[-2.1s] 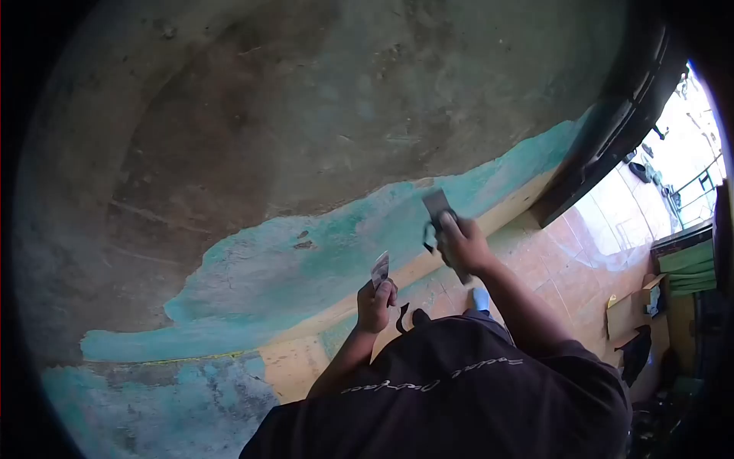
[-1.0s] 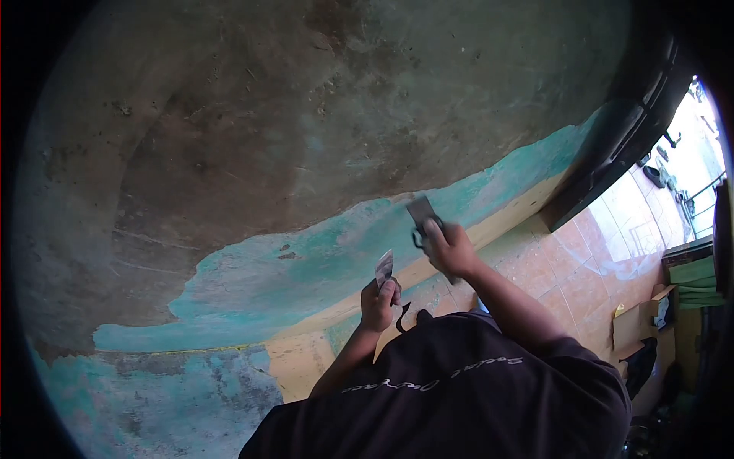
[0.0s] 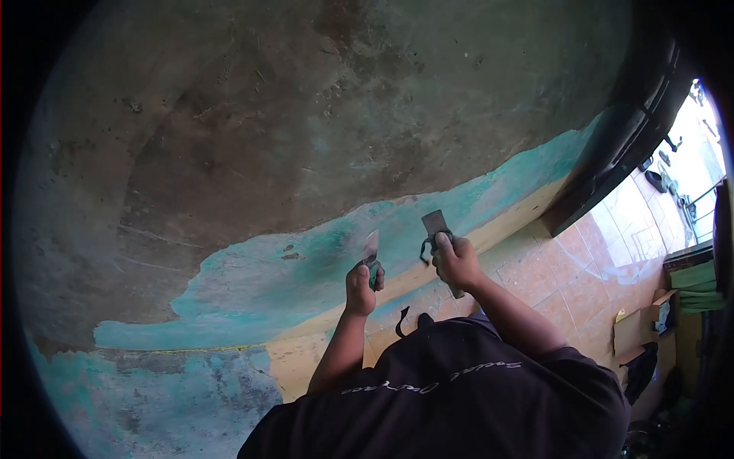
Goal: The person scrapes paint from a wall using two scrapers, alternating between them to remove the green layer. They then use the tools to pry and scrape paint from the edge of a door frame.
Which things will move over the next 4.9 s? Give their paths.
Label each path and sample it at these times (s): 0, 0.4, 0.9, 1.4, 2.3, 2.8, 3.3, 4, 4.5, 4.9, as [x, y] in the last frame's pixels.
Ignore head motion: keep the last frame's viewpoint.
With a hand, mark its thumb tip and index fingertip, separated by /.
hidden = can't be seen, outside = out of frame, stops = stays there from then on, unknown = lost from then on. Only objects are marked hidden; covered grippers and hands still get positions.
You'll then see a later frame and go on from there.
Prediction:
gray scraper with black strap: [440, 241] [436, 237] [433, 227] [433, 246] [417, 231] [422, 246] [416, 231] [417, 234] [424, 235] [423, 241]
left hand: [361, 263]/[379, 276] [357, 254]/[375, 265] stops
right hand: [437, 231]/[433, 247] [434, 229]/[430, 247] [433, 221]/[428, 238] [431, 233]/[427, 253] [416, 221]/[410, 243] [422, 232]/[417, 252] [416, 225]/[410, 244] [418, 226]/[411, 247] [425, 224]/[417, 246] [425, 230]/[418, 251]

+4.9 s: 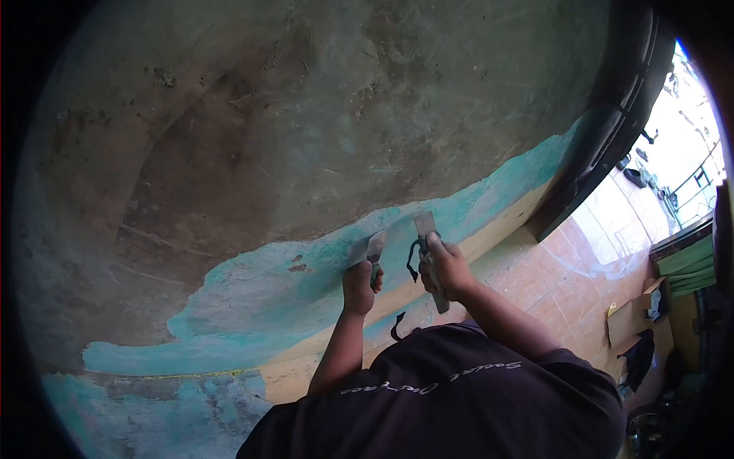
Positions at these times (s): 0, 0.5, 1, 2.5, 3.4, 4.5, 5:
green-handled paint scraper: [374, 256] [374, 256] [373, 256] [375, 252] [407, 242] stops
gray scraper with black strap: [429, 246] [426, 240] [419, 239] [427, 238] [482, 232] [491, 211] [525, 183]
left hand: [364, 261]/[380, 274] [364, 260]/[380, 274] [364, 260]/[379, 273] [365, 261]/[380, 274] [403, 245]/[407, 258] [410, 246]/[409, 255] [409, 247]/[408, 257]
right hand: [431, 235]/[424, 256] [427, 227]/[421, 249] [421, 228]/[415, 250] [426, 230]/[425, 253] [485, 223]/[477, 225] [490, 209]/[486, 207] [523, 180]/[530, 166]

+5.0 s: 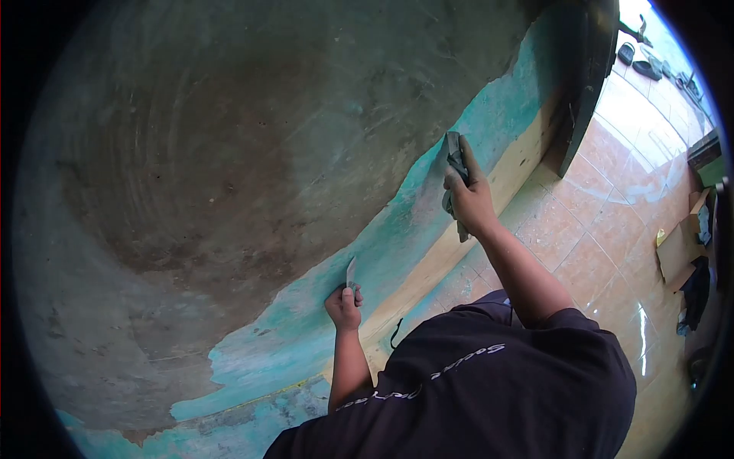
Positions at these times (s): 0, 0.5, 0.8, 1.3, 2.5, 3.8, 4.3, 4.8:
green-handled paint scraper: [350, 281] [350, 281] [350, 280] [350, 281] [349, 281] [437, 195] [428, 192] [432, 190]
gray scraper with black strap: [456, 174] [451, 182] [481, 137] [483, 133] [488, 127] [477, 145] [491, 123] [483, 133]
right hand: [448, 175]/[462, 143] [449, 178]/[458, 145] [477, 130]/[486, 107] [481, 120]/[488, 102] [485, 115]/[490, 101] [478, 132]/[483, 112] [488, 120]/[497, 101] [484, 125]/[495, 102]

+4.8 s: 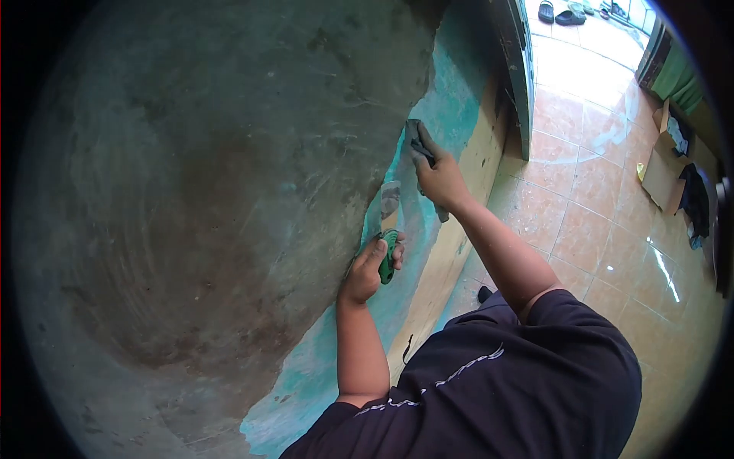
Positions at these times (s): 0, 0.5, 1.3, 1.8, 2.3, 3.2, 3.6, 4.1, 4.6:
gray scraper with black strap: [422, 157] [427, 141] [432, 134] [421, 158] [423, 148] [433, 140] [414, 175] [419, 162] [411, 188]
right hand: [420, 150]/[424, 123] [427, 149]/[428, 116] [431, 142]/[433, 110] [424, 155]/[424, 125] [424, 150]/[426, 120] [430, 145]/[431, 114] [419, 179]/[416, 143] [423, 171]/[420, 134] [419, 190]/[413, 153]

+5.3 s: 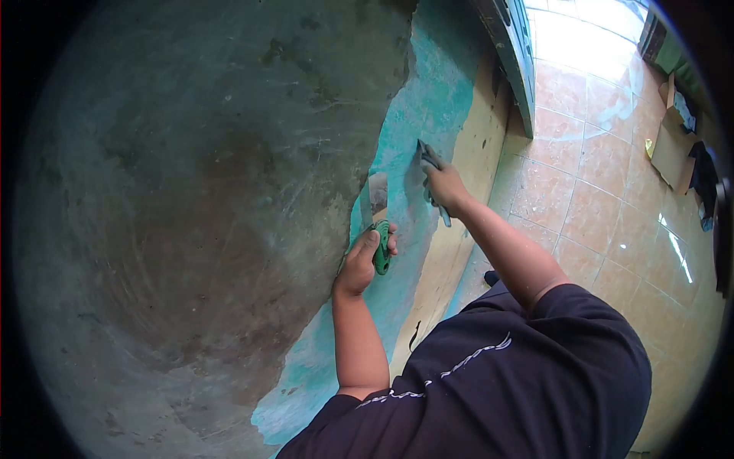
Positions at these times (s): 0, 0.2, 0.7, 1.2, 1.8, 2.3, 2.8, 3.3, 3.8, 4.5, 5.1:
green-handled paint scraper: [380, 221] [380, 221] [375, 235] [360, 277] [364, 268] [406, 194] [414, 110] [413, 95] [413, 93] [410, 93] [408, 97]
gray scraper with black strap: [430, 171] [433, 159] [397, 218] [398, 191] [404, 202] [450, 96] [428, 64] [430, 50] [430, 65] [433, 50] [433, 46]
left hand: [373, 230]/[395, 231] [374, 230]/[395, 231] [367, 242]/[391, 245] [351, 286]/[374, 283] [358, 277]/[380, 272] [398, 205]/[418, 206] [410, 113]/[428, 119] [410, 101]/[426, 108] [409, 99]/[426, 104] [405, 102]/[424, 104] [404, 106]/[424, 106]
right hand: [425, 162]/[428, 147] [426, 158]/[431, 143] [394, 219]/[386, 183] [393, 194]/[393, 159] [392, 199]/[399, 171] [441, 87]/[452, 74] [429, 64]/[426, 39] [430, 52]/[426, 30] [432, 65]/[425, 41] [427, 38]/[427, 47] [420, 33]/[420, 40]

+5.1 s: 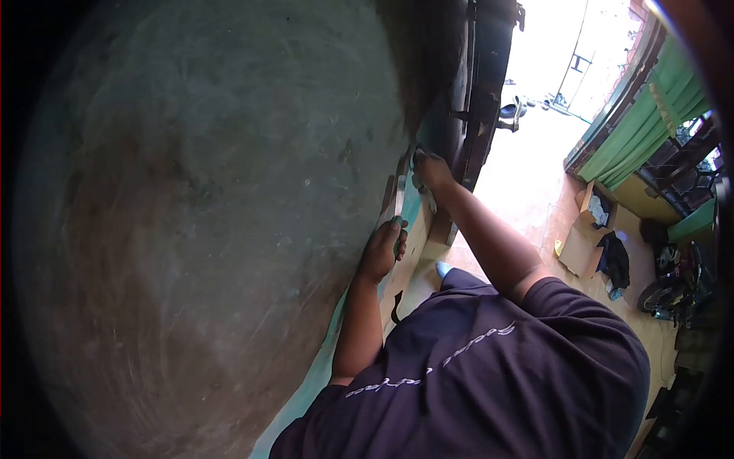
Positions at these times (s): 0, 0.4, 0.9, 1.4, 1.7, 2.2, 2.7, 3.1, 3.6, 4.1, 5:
gray scraper with black strap: [421, 173] [418, 174] [416, 178] [417, 172] [418, 172] [414, 172] [417, 171] [421, 169] [423, 162] stops
left hand: [395, 225]/[407, 227] [397, 225]/[408, 229] [399, 220]/[409, 224] [400, 215]/[410, 220] [401, 211]/[411, 216] [400, 215]/[410, 219] [397, 220]/[407, 226] [398, 224]/[408, 229] stops
right hand: [416, 160]/[412, 164] [413, 164]/[411, 167] [414, 163]/[410, 170] [417, 163]/[411, 163] [417, 163]/[414, 157] [415, 160]/[405, 169] [414, 160]/[409, 170] [419, 158]/[418, 153] [421, 161]/[421, 145] stops

